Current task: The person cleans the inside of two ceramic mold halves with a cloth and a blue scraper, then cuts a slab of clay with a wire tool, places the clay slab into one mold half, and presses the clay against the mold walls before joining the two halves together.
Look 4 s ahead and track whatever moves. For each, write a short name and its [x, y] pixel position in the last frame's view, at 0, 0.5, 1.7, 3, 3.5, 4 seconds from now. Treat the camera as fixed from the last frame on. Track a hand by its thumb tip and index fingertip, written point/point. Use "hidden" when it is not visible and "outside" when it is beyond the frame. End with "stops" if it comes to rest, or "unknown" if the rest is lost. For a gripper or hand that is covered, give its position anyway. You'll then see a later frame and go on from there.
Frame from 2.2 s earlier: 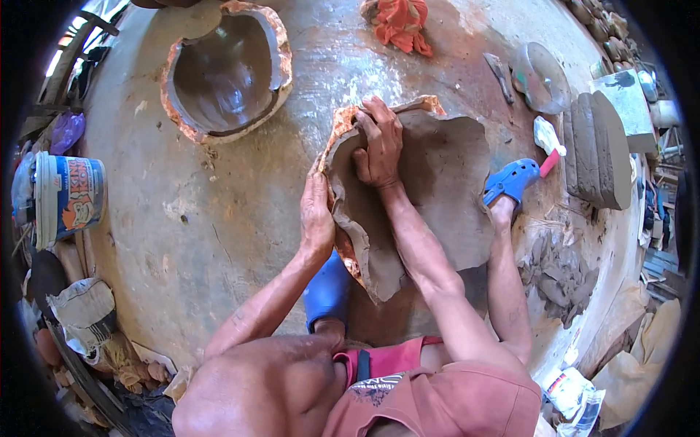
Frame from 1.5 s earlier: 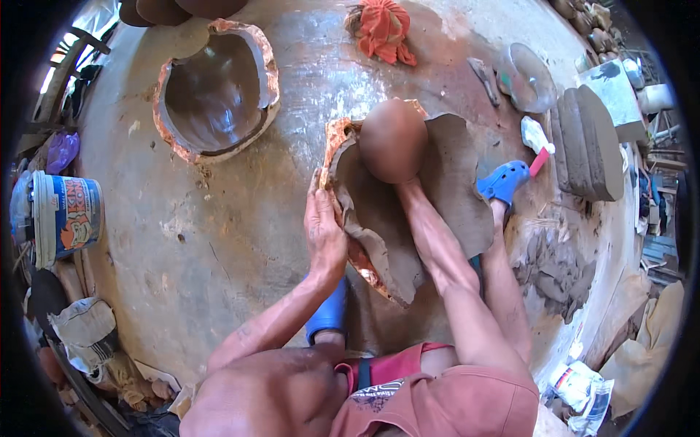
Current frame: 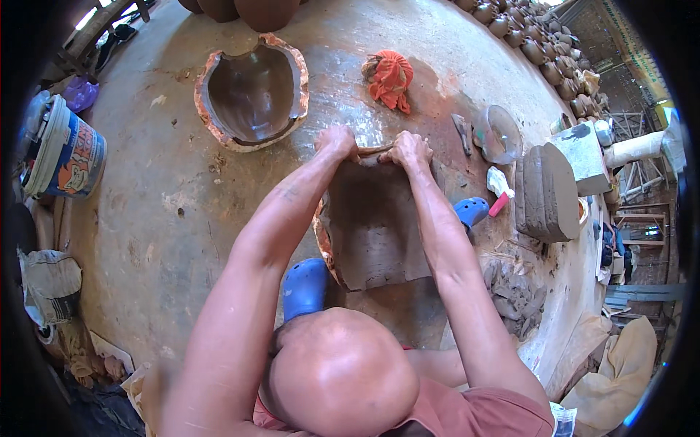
clay-lined mold half: [377, 216] [378, 219] [362, 213] [370, 209] stops
rolled clay coil: hidden hidden hidden [534, 281] [470, 230] [477, 224]
left hand: [349, 155]/[344, 144] [359, 164]/[350, 148] [338, 138]/[327, 131] [297, 137]/[290, 128] [470, 183]/[466, 156] [476, 253]/[493, 150]
right hand: [383, 160]/[400, 145] [378, 158]/[400, 147] [381, 143]/[396, 137] [536, 272]/[537, 282] [473, 286]/[482, 245] [516, 241]/[507, 152]

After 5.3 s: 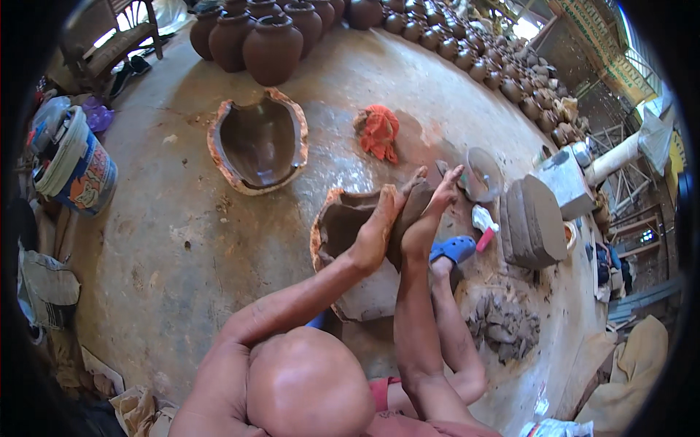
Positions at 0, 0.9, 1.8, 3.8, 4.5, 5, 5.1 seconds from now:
clay-lined mold half: [350, 246] [350, 246] [363, 255] stops
rolled clay coil: [409, 216] [356, 202] [364, 199] [361, 203] [363, 202] stops
left hand: [387, 187]/[418, 174] [312, 185]/[305, 176] [314, 194]/[329, 198] [327, 206]/[332, 206] [323, 205]/[330, 203] [322, 210]/[326, 208] [327, 207]/[332, 206]
right hand: [426, 187]/[447, 162] [367, 219]/[367, 202] [358, 211]/[343, 197] [383, 209]/[386, 205] [384, 198]/[394, 195] [435, 178]/[435, 172] [435, 181]/[436, 171]

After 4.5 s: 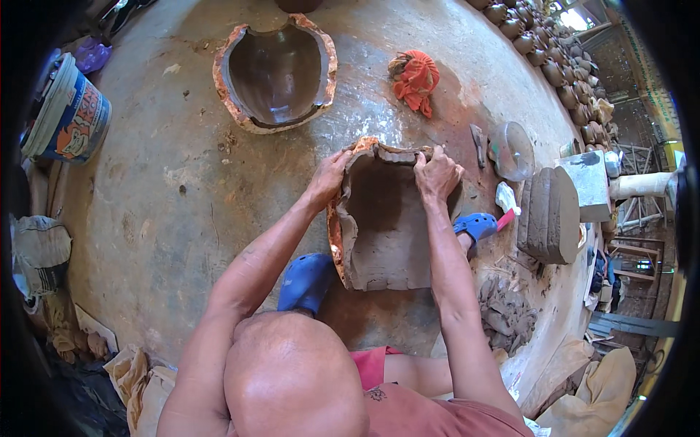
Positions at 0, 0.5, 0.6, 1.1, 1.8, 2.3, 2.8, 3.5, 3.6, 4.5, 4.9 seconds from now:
clay-lined mold half: [388, 216] [389, 217] [394, 217] [386, 219] [395, 220] [393, 220] [393, 222] [390, 220] [394, 223] [386, 213] [360, 233]
blue scraper: [444, 288] [444, 288] [444, 288] [444, 288] [444, 288] [444, 288] [444, 288] [444, 288] [444, 288] [449, 274] [449, 277]
left hand: [351, 152]/[358, 149] [348, 156]/[352, 153] [354, 154]/[359, 153] [345, 152]/[353, 155] [351, 157]/[357, 161] [346, 157]/[356, 162] [346, 157]/[335, 149] [337, 197]/[324, 146] [346, 199]/[330, 146] [315, 146]/[326, 144] [278, 200]/[300, 207]
right hand: [420, 154]/[431, 153] [483, 147]/[484, 141] [483, 150]/[485, 140] [402, 183]/[410, 143] [421, 178]/[433, 176] [380, 170]/[380, 168] [532, 213]/[523, 217] [520, 310]/[538, 295] [522, 330]/[537, 309] [452, 282]/[446, 269] [461, 301]/[447, 284]

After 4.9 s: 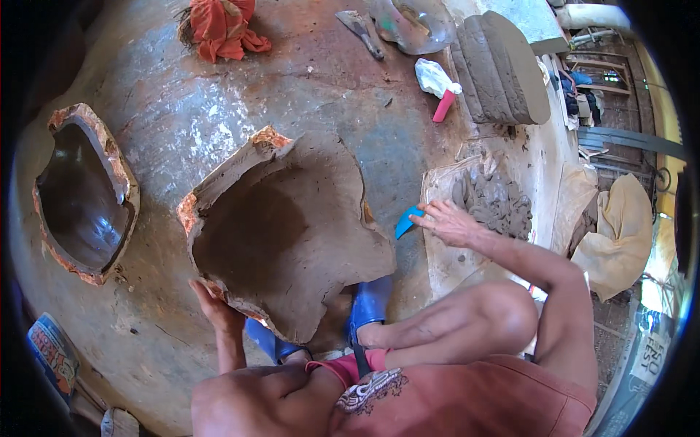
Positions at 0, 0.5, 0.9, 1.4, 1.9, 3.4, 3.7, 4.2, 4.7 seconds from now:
clay-lined mold half: [284, 235] [274, 236] [282, 208] [287, 189] [286, 179] [298, 172] [298, 179] [297, 173] [314, 173]
blue scraper: [408, 223] [426, 103] [431, 13] [432, 12] [306, 83] [338, 266] [267, 152] [308, 234] [277, 143]
left hand: [189, 281]/[213, 259] [212, 307]/[215, 281] [216, 283]/[216, 254] [218, 259]/[223, 242] [232, 251]/[250, 238] [190, 188]/[214, 164] [192, 183]/[215, 159] [194, 186]/[218, 163] [213, 158]/[235, 140]
right hand: [437, 229]/[412, 219] [438, 172]/[433, 159] [435, 23]/[434, 20] [433, 24]/[437, 19] [325, 114]/[315, 87] [354, 244]/[338, 253] [286, 141]/[273, 133] [333, 219]/[320, 221] [307, 131]/[294, 122]

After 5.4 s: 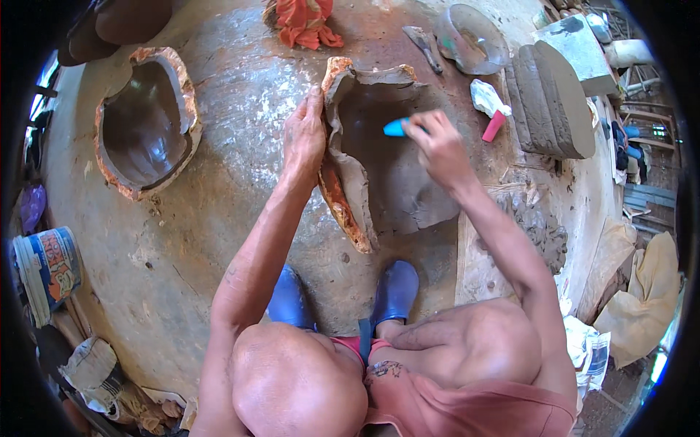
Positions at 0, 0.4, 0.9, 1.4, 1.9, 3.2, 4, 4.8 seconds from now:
clay-lined mold half: [385, 155] [396, 156] [406, 157] [397, 156] [388, 165] [368, 165] [366, 170] [373, 173]
blue scraper: [396, 128] [391, 179] [408, 112] [407, 191] [420, 193] [323, 121] [390, 264] [315, 88]
left hand: [316, 90]/[332, 99] [342, 96]/[336, 88] [353, 86]/[350, 77] [343, 95]/[342, 92] [307, 123]/[317, 115] [272, 173]/[277, 154] [262, 160]/[281, 148] [304, 133]/[288, 109]
right hand: [420, 139]/[407, 127] [414, 187]/[402, 172] [425, 122]/[419, 113] [427, 200]/[419, 192] [431, 208]/[431, 202] [331, 135]/[331, 125] [409, 255]/[395, 254] [321, 82]/[323, 73]

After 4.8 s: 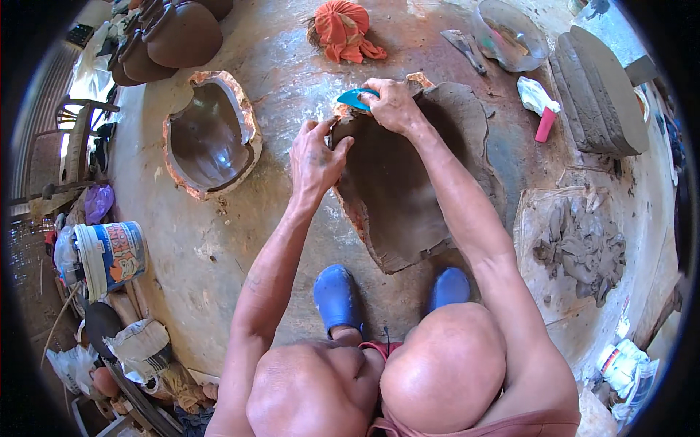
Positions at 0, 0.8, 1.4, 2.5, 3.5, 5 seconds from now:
clay-lined mold half: [413, 175] [413, 175] [413, 175] [388, 180] [404, 187] [404, 187]
blue scraper: [355, 99] [354, 174] [422, 250] [534, 189] [484, 166] [353, 148]
strip of clay: [334, 133] [330, 142] [334, 191] hidden hidden hidden
wide strip of clay: hidden hidden hidden hidden [476, 139] [420, 77]
left hand: [349, 141]/[333, 120] [334, 139]/[324, 120] [301, 147]/[279, 118] [309, 200]/[305, 184] [470, 151]/[482, 138] [492, 40]/[498, 22]
right hand: [360, 93]/[361, 85] [357, 176]/[355, 171] [436, 250]/[435, 244] [545, 194]/[540, 190] [484, 168]/[476, 176] [353, 147]/[350, 156]

